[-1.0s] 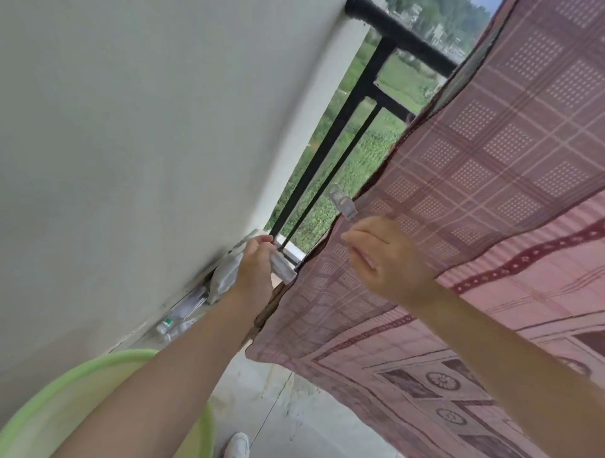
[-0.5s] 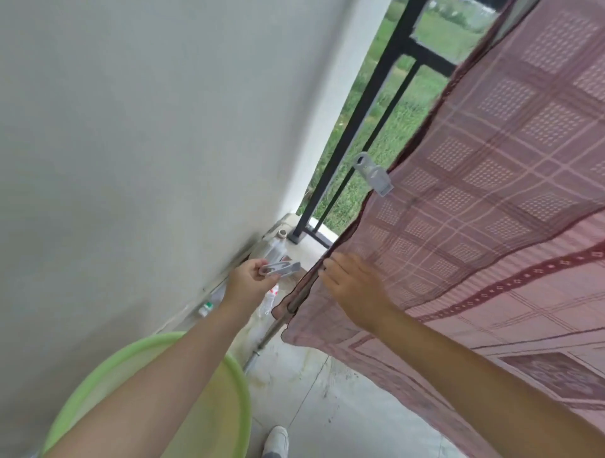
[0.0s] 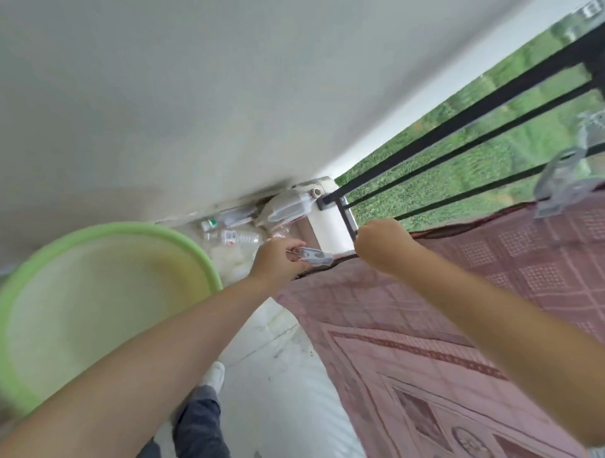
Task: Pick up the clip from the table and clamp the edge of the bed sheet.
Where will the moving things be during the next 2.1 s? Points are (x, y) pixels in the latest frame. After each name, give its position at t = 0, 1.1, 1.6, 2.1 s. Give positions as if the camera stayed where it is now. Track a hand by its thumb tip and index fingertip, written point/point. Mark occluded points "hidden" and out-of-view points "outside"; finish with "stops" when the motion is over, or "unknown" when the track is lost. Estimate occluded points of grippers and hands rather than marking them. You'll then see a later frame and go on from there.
translucent gray plastic clip: (312, 256) (314, 260) (333, 259) (328, 258)
left hand: (309, 263)/(304, 240) (306, 267)/(302, 248) (324, 263)/(322, 250) (316, 266)/(320, 243)
right hand: (372, 237)/(367, 242) (357, 243)/(356, 259) (351, 246)/(345, 253) (354, 243)/(348, 250)

